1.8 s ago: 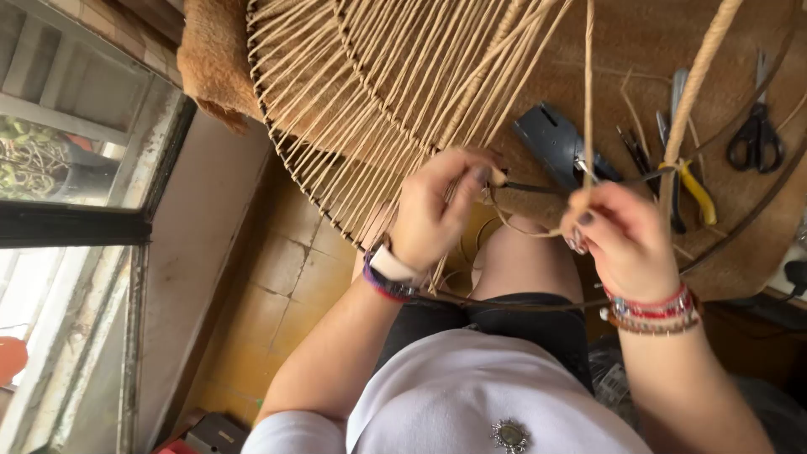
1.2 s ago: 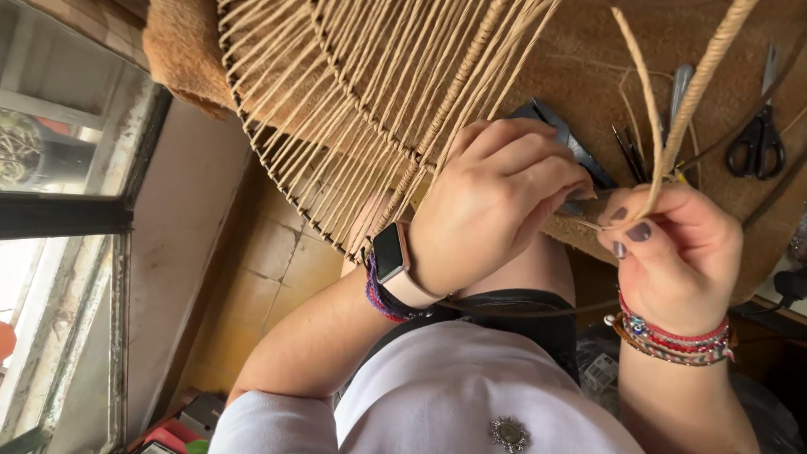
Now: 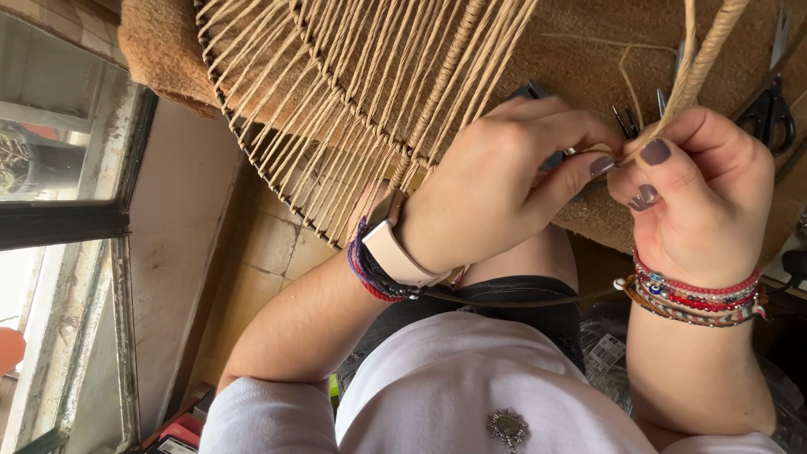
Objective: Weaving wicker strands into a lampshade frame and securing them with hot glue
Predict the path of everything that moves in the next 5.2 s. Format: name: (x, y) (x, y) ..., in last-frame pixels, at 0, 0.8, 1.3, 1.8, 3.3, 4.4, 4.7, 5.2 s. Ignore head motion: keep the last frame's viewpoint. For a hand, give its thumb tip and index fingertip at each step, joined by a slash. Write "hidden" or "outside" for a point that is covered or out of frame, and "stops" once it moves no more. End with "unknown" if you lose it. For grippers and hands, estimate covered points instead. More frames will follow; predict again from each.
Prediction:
loose tan wicker strand: (612, 156) (601, 176) (580, 193) (554, 264) (581, 287) (530, 276) (540, 273) (559, 264)
left hand: (598, 162)/(613, 152) (587, 184)/(587, 184) (592, 252)/(575, 200) (507, 209)/(535, 134) (563, 271)/(556, 253) (541, 287)/(520, 260) (548, 288)/(532, 260) (564, 280)/(553, 255)
right hand: (654, 144)/(651, 156) (630, 155)/(636, 157) (630, 103)/(618, 129) (553, 212)/(554, 236) (614, 295)/(591, 304) (534, 251)/(540, 263) (550, 254)/(556, 267) (648, 236)/(638, 233)

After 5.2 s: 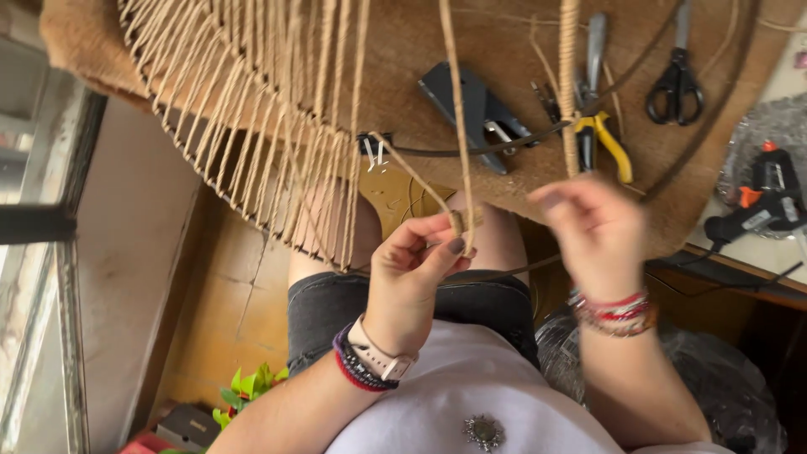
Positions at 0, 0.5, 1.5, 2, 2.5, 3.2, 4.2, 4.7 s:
black-handled scissors: (677, 76) (672, 65) (528, 264) (500, 246) (498, 243) (589, 225) (607, 100) (607, 100)
black and orange hot glue gun: (769, 199) (769, 199) (769, 199) (769, 199) (769, 199) (769, 199) outside outside
loose tan wicker strand: (459, 227) (453, 222) (469, 204) (469, 205) (468, 207) (461, 213) (456, 206) (447, 202)
left hand: (462, 241)/(455, 219) (455, 243)/(450, 221) (470, 226)/(462, 205) (473, 222)/(463, 198) (473, 222)/(465, 200) (462, 233)/(457, 209) (450, 218)/(442, 198) (446, 220)/(432, 199)
right hand: (545, 197)/(535, 194) (662, 97)/(681, 82) (517, 306)/(505, 273) (487, 292)/(489, 252) (482, 285)/(489, 264) (589, 276)/(580, 239) (756, 221)/outside (788, 222)/(802, 200)

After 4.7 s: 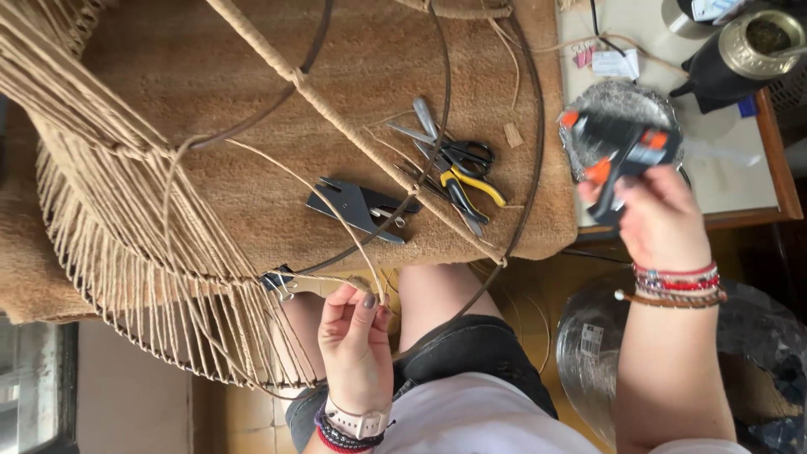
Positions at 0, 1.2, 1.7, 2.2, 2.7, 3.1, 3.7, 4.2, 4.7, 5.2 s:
black and orange hot glue gun: (624, 143) (409, 249) (401, 261) (399, 260) (392, 262) (402, 264) (403, 266) (408, 262) (394, 260) (388, 255)
left hand: (368, 302)/(351, 290) (377, 307)/(367, 290) stops
right hand: (619, 186)/(617, 167) (443, 266)/(430, 265) (434, 265)/(434, 265) (433, 263)/(438, 264) (429, 264)/(442, 280) (441, 270)/(449, 262) (443, 271)/(451, 280) (446, 269)/(455, 283) (436, 265)/(443, 277) (431, 261)/(436, 269)

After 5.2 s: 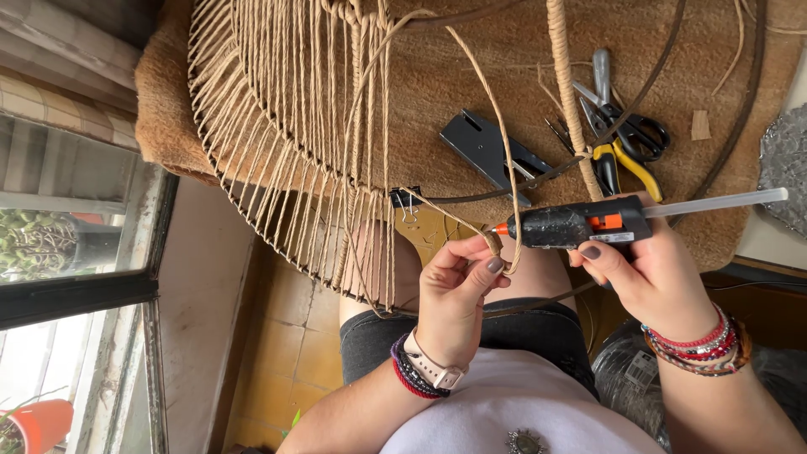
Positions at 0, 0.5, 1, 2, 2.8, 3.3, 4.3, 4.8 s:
black and orange hot glue gun: (580, 224) (711, 206) outside outside stops
loose tan wicker strand: (493, 242) hidden hidden (516, 247) (510, 246) (508, 250) (510, 264) (505, 265)
left hand: (497, 264)/(491, 246) (493, 267)/(483, 250) (498, 259)/(484, 243) (504, 256)/(496, 233) (501, 244)/(508, 245) (498, 243)/(488, 237) (502, 243)/(485, 301) (517, 288)/(498, 286)
right hand: (586, 243)/(577, 252) (726, 214)/(696, 203) outside (526, 256)/(520, 256) (523, 252)/(522, 253) (525, 253)/(520, 253) (534, 268)/(526, 268) (527, 269)/(520, 266)

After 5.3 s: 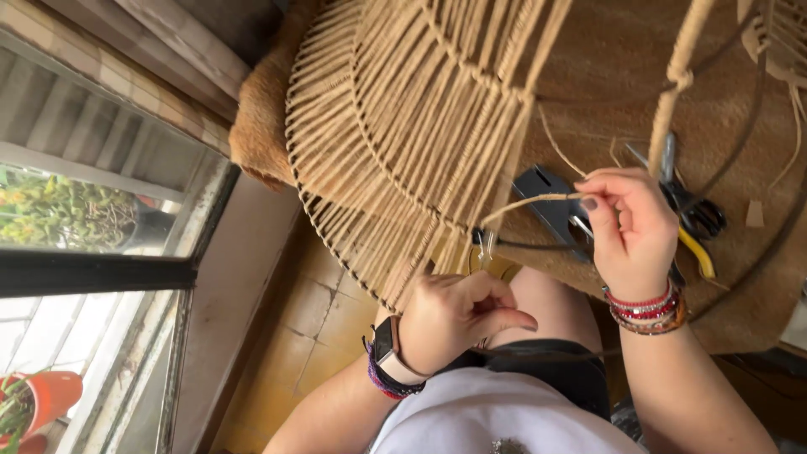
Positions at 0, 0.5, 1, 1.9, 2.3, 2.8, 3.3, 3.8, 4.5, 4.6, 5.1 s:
black binder clip: (484, 238) (484, 238) (484, 238) (484, 238) (484, 238) (484, 238) (487, 235) (516, 263) hidden hidden hidden
loose tan wicker strand: (561, 197) (536, 162) (592, 110) (518, 178) (503, 192) (487, 208) (473, 220) (480, 205) (486, 236) stops
left hand: (533, 327)/(503, 307) (520, 170)/(524, 161) (544, 134)/(577, 124) (538, 54)/(554, 82) (552, 66)/(547, 82) (550, 40)/(554, 48) (488, 166)/(506, 191) (498, 150)/(521, 164) (487, 219)/(487, 239) (488, 219)/(475, 247) (486, 239)/(496, 249)
right hand: (594, 191)/(586, 188) (558, 151)/(553, 151) (562, 135)/(570, 107) (522, 188)/(501, 197) (528, 160)/(526, 148) (522, 148)/(525, 152) (492, 248)/(495, 232) (516, 284)/(523, 272) (785, 178)/(804, 138) (736, 128)/(713, 100) (526, 91)/(549, 117)

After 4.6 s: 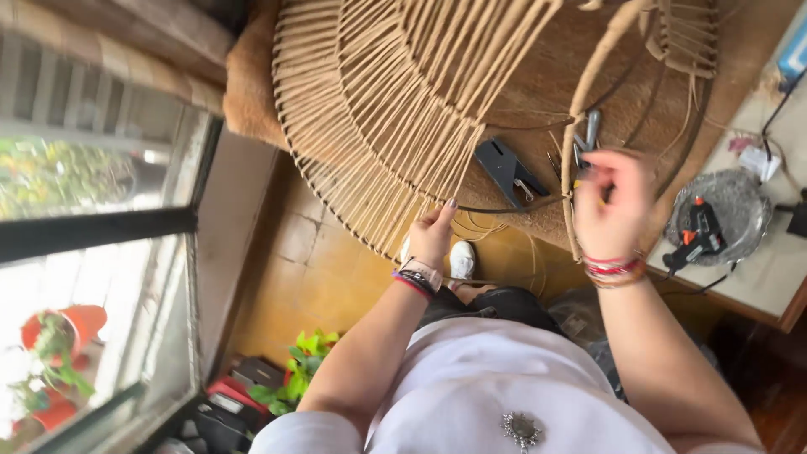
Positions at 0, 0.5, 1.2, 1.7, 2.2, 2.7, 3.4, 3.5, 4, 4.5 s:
loose tan wicker strand: (454, 214) (452, 213) (449, 234) (448, 213) (448, 210) (447, 209) (446, 209) (446, 207) (473, 206) (491, 275)
left hand: (454, 203)/(445, 223) (453, 214)/(459, 221) (451, 237)/(450, 235) (448, 218)/(452, 212) (447, 212)/(449, 206) (447, 212)/(449, 206) (443, 211)/(449, 208) (445, 210)/(450, 207) (470, 196)/(472, 197) (429, 237)/(460, 232)
right hand: (601, 173)/(588, 158) (483, 120)/(499, 135) (479, 172)/(477, 166) (493, 155)/(493, 163) (472, 153)/(477, 153) (479, 151)/(476, 152) (484, 157)/(470, 161) (488, 166)/(476, 163) (470, 200)/(468, 204) (488, 230)/(482, 229)

